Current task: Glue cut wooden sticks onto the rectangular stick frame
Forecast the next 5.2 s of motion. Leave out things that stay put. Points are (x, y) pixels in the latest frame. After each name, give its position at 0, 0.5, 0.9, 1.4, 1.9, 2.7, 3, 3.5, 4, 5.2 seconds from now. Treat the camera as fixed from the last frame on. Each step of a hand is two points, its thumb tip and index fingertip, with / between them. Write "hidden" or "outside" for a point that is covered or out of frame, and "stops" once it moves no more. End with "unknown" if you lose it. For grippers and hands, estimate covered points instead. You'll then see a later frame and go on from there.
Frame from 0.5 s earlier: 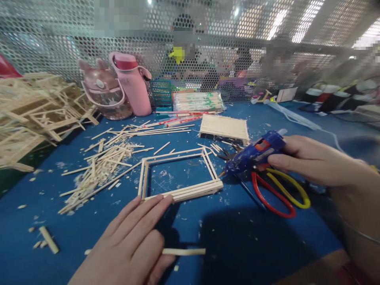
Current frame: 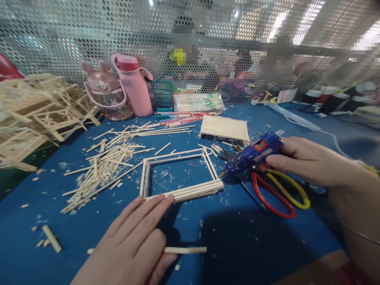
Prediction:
blue hot glue gun: (254, 154) (253, 153) (244, 131) (167, 150) (160, 161) (163, 174) (163, 176) (162, 175) (162, 175) (230, 112)
thin wooden stick: (150, 250) (149, 250) (154, 274) (158, 270) (163, 267) (167, 270) (167, 271) (167, 270) (167, 270) (166, 276)
left hand: (169, 255)/(157, 254) (169, 252)/(157, 253) (177, 278)/(169, 272) (175, 271)/(168, 270) (179, 269)/(173, 268) (180, 284)/(177, 276) (179, 284)/(177, 274) (180, 284)/(178, 275) (179, 282)/(177, 275) outside
right hand: (264, 161)/(261, 165) (262, 159)/(263, 163) (255, 137)/(246, 150) (178, 160)/(169, 153) (170, 170)/(163, 162) (171, 183)/(169, 175) (171, 183)/(163, 171) (171, 184)/(162, 171) (171, 185)/(159, 171) (233, 120)/(228, 107)

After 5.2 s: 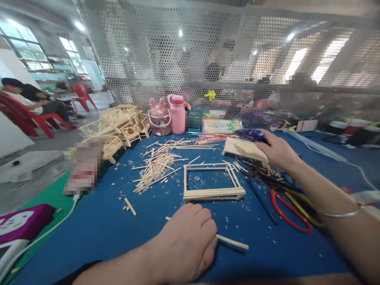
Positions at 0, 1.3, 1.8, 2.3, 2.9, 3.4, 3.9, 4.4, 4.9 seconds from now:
blue hot glue gun: (252, 135) (250, 145) (254, 150) stops
thin wooden stick: (208, 234) (223, 183) (221, 166) (210, 187) (209, 189) (209, 185) (210, 189) (210, 189) (224, 192)
left hand: (216, 239)/(209, 245) (224, 182)/(228, 184) (218, 169)/(222, 165) (181, 171)/(181, 171) (184, 174)/(189, 169) (185, 175)/(190, 169) (185, 175)/(190, 170) (185, 176)/(190, 170) (217, 187)/(222, 173)
right hand: (254, 141)/(250, 132) (252, 161)/(249, 145) (252, 168)/(244, 159) (210, 206)/(200, 189) (209, 197)/(199, 191) (211, 196)/(200, 186) (212, 197)/(198, 190) (211, 199)/(198, 190) (255, 183)/(246, 174)

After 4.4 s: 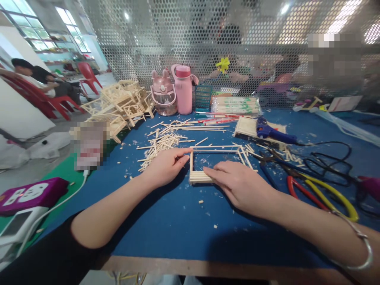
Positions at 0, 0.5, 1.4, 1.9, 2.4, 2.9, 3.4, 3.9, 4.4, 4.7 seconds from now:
rectangular wooden stick frame: (219, 165) (219, 165) (219, 165) (219, 165) (220, 141) (222, 140) (221, 139) (222, 140) (228, 141) (231, 140)
thin wooden stick: (217, 172) (234, 176) (234, 176) (234, 176) (230, 159) (230, 157) (227, 157) (226, 156) (229, 156) (231, 154)
left hand: (190, 157)/(195, 151) (225, 170)/(232, 155) (248, 192)/(249, 166) (197, 134)/(196, 131) (192, 143)/(197, 148) (205, 153)/(200, 138) (204, 152)/(198, 137) (198, 143)/(198, 140) (195, 143)/(202, 141) (198, 150)/(203, 139)
right hand: (216, 183)/(203, 172) (272, 168)/(260, 157) (268, 178)/(258, 152) (270, 160)/(262, 151) (254, 153)/(244, 147) (254, 160)/(247, 137) (253, 170)/(246, 139) (255, 156)/(245, 150) (257, 157)/(250, 152) (258, 154)/(251, 151)

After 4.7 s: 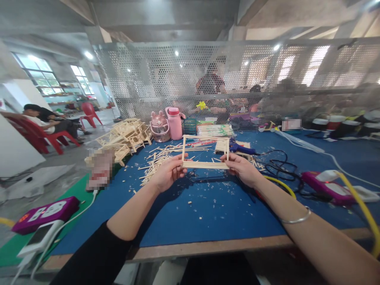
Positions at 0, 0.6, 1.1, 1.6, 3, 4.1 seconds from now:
rectangular wooden stick frame: (205, 154) (203, 164) (203, 172) stops
thin wooden stick: (205, 162) (204, 168) hidden hidden (203, 175) (203, 175)
left hand: (185, 162)/(189, 155) (177, 158)/(184, 160) (203, 177)/(206, 166) (205, 183)/(211, 169) (179, 160)/(178, 154) unknown
right hand: (224, 162)/(222, 161) (224, 167)/(223, 167) (223, 174)/(220, 171) (226, 167)/(222, 163) (233, 157)/(243, 164) (245, 145)/(242, 140)

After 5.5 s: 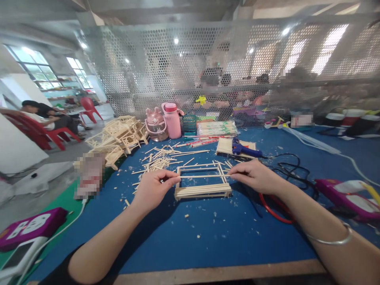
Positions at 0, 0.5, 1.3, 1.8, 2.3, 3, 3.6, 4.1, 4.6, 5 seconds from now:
thin wooden stick: (203, 177) (202, 182) stops
left hand: (179, 177)/(178, 178) (173, 180)/(173, 180) (179, 184)/(179, 185) (180, 187)/(180, 188) (179, 186)/(176, 191) (175, 188)/(175, 195) (182, 195)/(181, 193) (182, 192)/(179, 189) (182, 192)/(180, 190) (182, 193)/(181, 193)
right hand: (232, 176)/(227, 178) (233, 181)/(225, 182) (231, 181)/(226, 184) (231, 184)/(230, 185) (235, 183)/(234, 186) (235, 183)/(234, 187) (236, 183)/(234, 188) (236, 181)/(234, 185) (231, 181)/(236, 189) (232, 181)/(236, 191)

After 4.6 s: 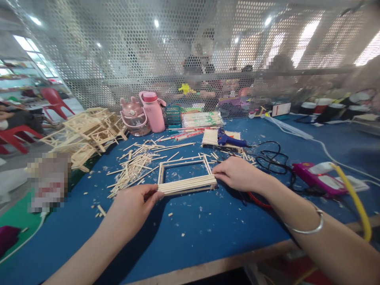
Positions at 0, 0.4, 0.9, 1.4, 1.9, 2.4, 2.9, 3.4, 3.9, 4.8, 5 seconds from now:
thin wooden stick: (186, 180) (186, 181) (186, 180) (188, 166) (168, 182) (179, 186) (190, 200) (181, 202) (183, 206) (175, 175) (177, 177)
blue-handled cutting pliers: hidden hidden hidden hidden hidden (231, 170) (253, 136) (247, 147) (239, 160) (220, 184) (217, 184)
left hand: (163, 193)/(162, 190) (162, 193)/(163, 193) (163, 193)/(162, 192) (188, 179)/(188, 166) (202, 175)/(200, 178) (206, 184)/(207, 181) (209, 202)/(214, 203) (202, 207)/(209, 204) (200, 204)/(207, 210) (183, 166)/(188, 172) (186, 168)/(190, 176)
right hand: (216, 175)/(220, 182) (216, 175)/(221, 185) (217, 172)/(220, 181) (213, 166)/(208, 169) (211, 173)/(203, 173) (230, 182)/(234, 184) (277, 160)/(283, 173) (269, 171)/(266, 195) (250, 182)/(237, 199) (237, 204)/(211, 169) (236, 202)/(211, 167)

